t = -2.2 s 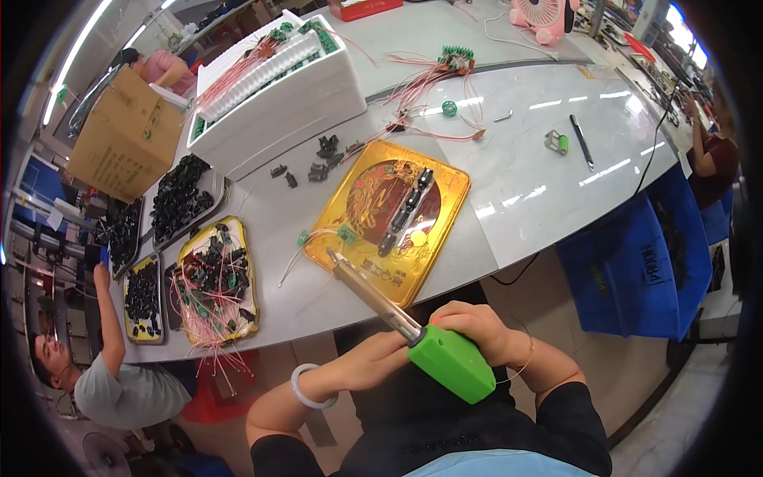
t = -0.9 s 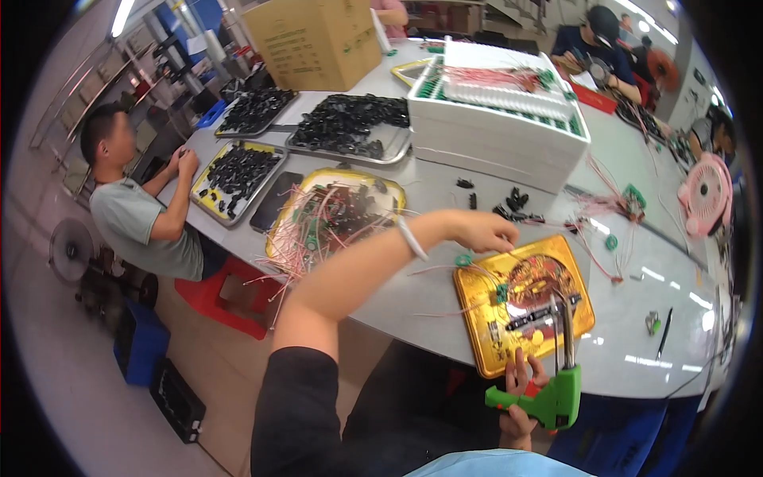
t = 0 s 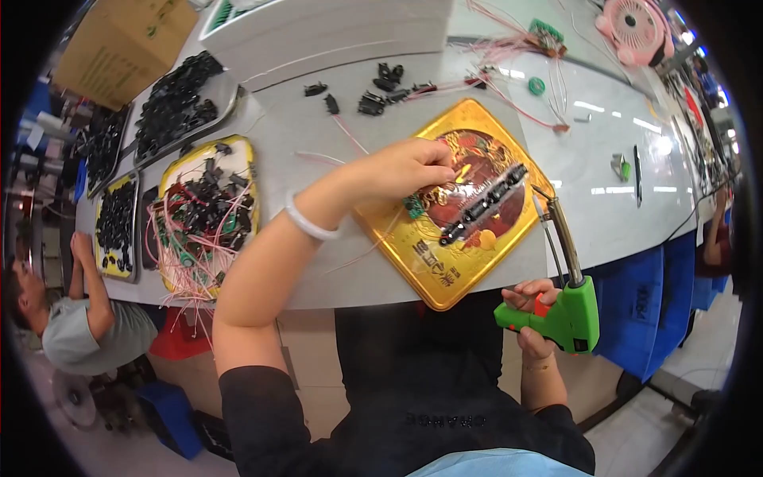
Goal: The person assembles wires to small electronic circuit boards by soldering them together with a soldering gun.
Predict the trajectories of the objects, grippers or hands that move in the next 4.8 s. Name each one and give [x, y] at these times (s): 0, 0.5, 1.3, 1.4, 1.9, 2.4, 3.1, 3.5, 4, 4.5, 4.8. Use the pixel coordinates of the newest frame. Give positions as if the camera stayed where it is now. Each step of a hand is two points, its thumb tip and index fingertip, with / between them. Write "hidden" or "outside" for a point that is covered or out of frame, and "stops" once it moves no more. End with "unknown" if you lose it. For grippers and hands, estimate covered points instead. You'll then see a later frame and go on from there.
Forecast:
green soldering gun: [573, 306] [548, 311] [540, 319] [542, 318] [538, 317] [537, 320] [537, 321] [546, 322] stops
left hand: [453, 182]/[441, 186] [454, 201]/[440, 201] [466, 203]/[454, 206] stops
right hand: [522, 335]/[542, 301] [522, 327]/[524, 301] [512, 326]/[513, 313] [513, 326]/[513, 316] [509, 322]/[511, 317] [504, 319]/[507, 319] [502, 321]/[510, 318] [508, 328]/[518, 314] [506, 335]/[517, 313] stops

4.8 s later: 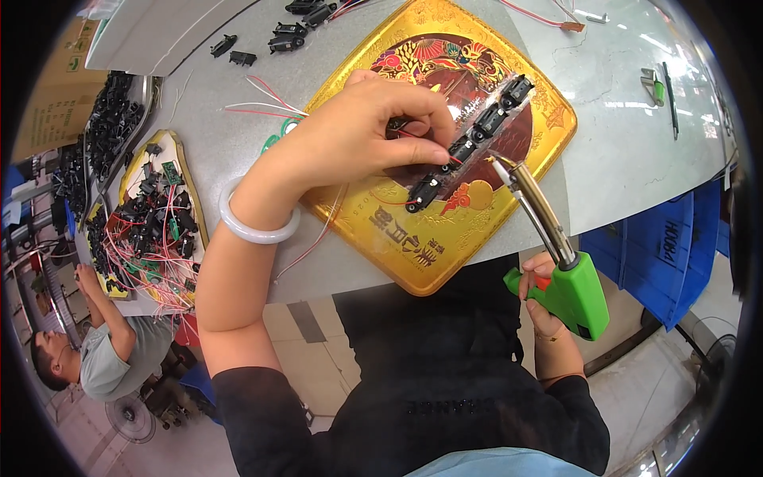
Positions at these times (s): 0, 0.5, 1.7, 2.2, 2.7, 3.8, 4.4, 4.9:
green soldering gun: [576, 284] [582, 265] [583, 272] [581, 271] [577, 275] [559, 282] [589, 274] [587, 275]
left hand: [440, 151]/[428, 142] [430, 146]/[433, 132] [431, 167]/[418, 166] [428, 166]/[417, 167] [423, 167]/[417, 166] unknown
right hand: [525, 307]/[537, 271] [537, 305]/[542, 264] [544, 283]/[544, 266] [550, 274]/[546, 269] [537, 268]/[541, 270] [524, 273]/[521, 268] [539, 295]/[553, 259] [537, 297]/[551, 258]

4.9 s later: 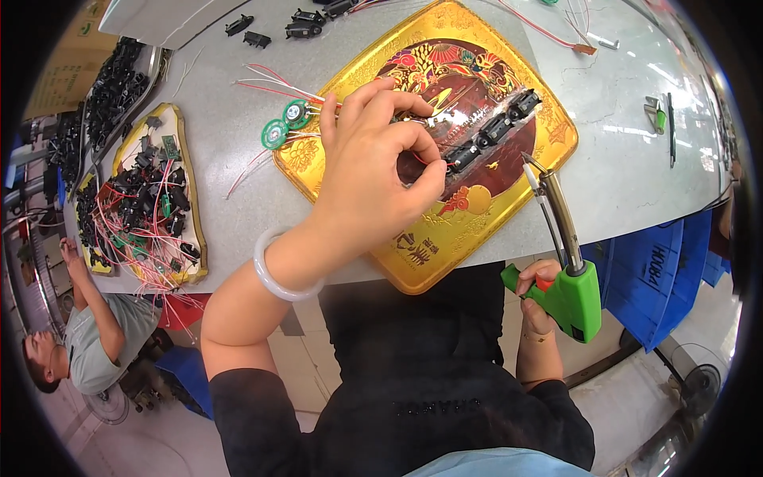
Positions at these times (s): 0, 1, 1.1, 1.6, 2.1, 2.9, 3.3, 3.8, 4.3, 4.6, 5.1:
green soldering gun: [573, 290] [600, 296] [605, 295] [646, 302] hidden [670, 43] hidden [611, 419] [557, 394] [582, 418] [566, 399]
wired circuit board with green speaker: [303, 112] hidden hidden [326, 112] stops
wired circuit board with green speaker: hidden outside outside hidden [658, 385] [188, 348] [212, 405] [449, 409] [463, 385] [475, 394] [474, 382]
wired circuit board with green speaker: [583, 49] [583, 49] outside hidden [572, 433] [632, 143] [621, 113] stops
left hand: [431, 171]/[420, 170] outside outside unknown
right hand: [523, 307]/[540, 271] [557, 310]/[576, 280] [564, 310]/[581, 278] [597, 320]/[623, 277] unknown

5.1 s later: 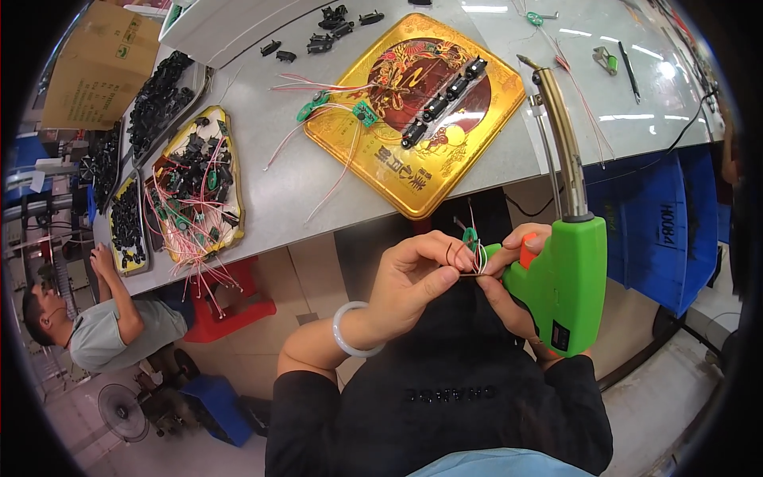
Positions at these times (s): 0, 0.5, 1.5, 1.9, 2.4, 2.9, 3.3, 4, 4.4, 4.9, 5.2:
green soldering gun: [572, 265] [576, 238] [548, 236] [549, 245] [546, 239] stops
wired circuit board with green speaker: [475, 258] [337, 210] [349, 93] stops
left hand: [455, 277]/[456, 269] [348, 179]/[337, 180] [447, 107]/[435, 112] [444, 112]/[431, 117] stops
right hand: [486, 284]/[518, 239] [520, 258]/[540, 215] [521, 237]/[524, 221] [514, 248]/[521, 233] [509, 247]/[513, 237] [503, 244]/[509, 236] [502, 245]/[508, 238] [502, 243]/[508, 237] [508, 245]/[514, 232] [507, 246]/[509, 236] [503, 246]/[506, 237]

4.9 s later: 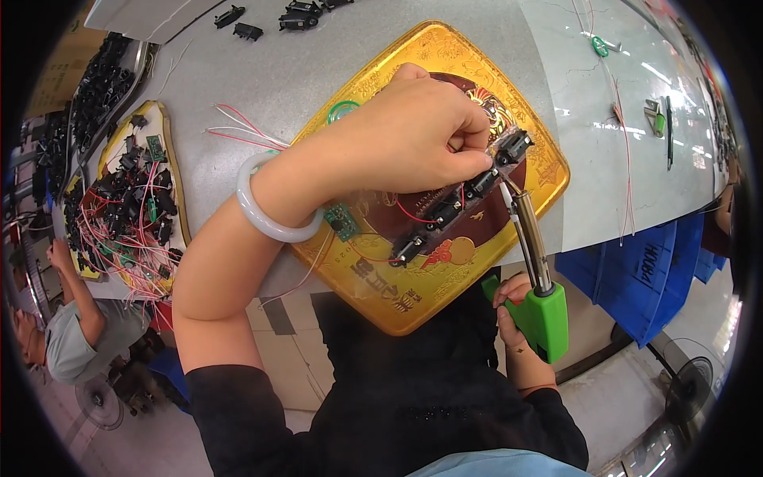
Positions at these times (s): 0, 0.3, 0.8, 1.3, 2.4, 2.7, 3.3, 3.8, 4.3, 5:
green soldering gun: [545, 310] [542, 309] [532, 308] [555, 312] [555, 314] [554, 316] [554, 307] [555, 295] [553, 295] [549, 300]
left hand: [482, 166]/[456, 163] [480, 166]/[458, 166] [480, 166]/[460, 165] [481, 168]/[458, 167] [488, 168]/[469, 159] [469, 187]/[462, 177] [456, 177]/[455, 165] [465, 191]/[452, 183] [464, 191]/[448, 181] [462, 194]/[446, 191]
right hand: [502, 306]/[508, 299] [499, 304]/[505, 298] [491, 298]/[498, 293] [505, 312]/[522, 295] [507, 316]/[524, 297] [513, 316]/[524, 300] [513, 312]/[523, 291] [514, 302]/[521, 286] [517, 291]/[519, 287] [514, 292]/[523, 286]

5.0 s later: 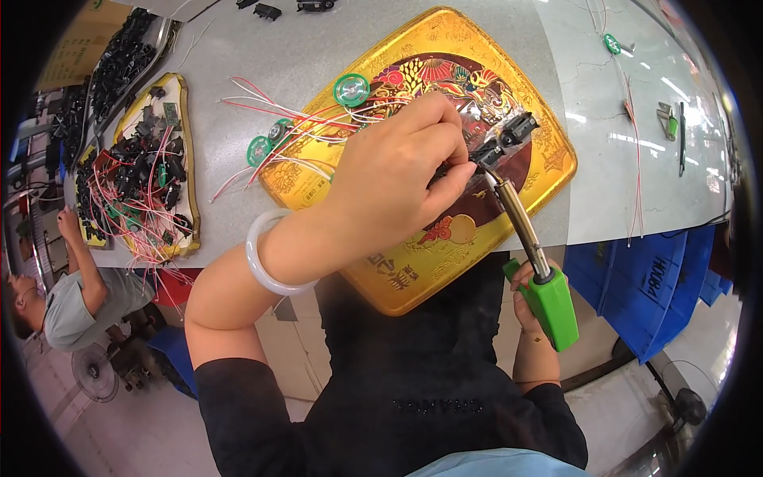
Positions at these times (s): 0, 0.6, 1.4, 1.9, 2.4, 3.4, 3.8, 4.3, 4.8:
green soldering gun: [551, 297] [553, 303] [553, 297] [578, 299] [578, 297] [568, 298] [568, 299] [565, 300] [606, 253]
wired circuit board with green speaker: [353, 95] [353, 94] [354, 95] [354, 95] [355, 94] [357, 93] [357, 94] [354, 95] [370, 97]
small black plastic housing: [488, 154] [488, 154] [488, 154] [488, 154] [488, 154] [488, 154] [486, 158] [485, 164] [500, 192]
right hand: [516, 286]/[525, 280] [529, 290]/[538, 289] [523, 278]/[531, 276] [541, 288]/[546, 278] [539, 293]/[546, 278] [535, 294]/[540, 278] [535, 294]/[539, 279] [532, 295]/[538, 279] [531, 264]/[574, 224]

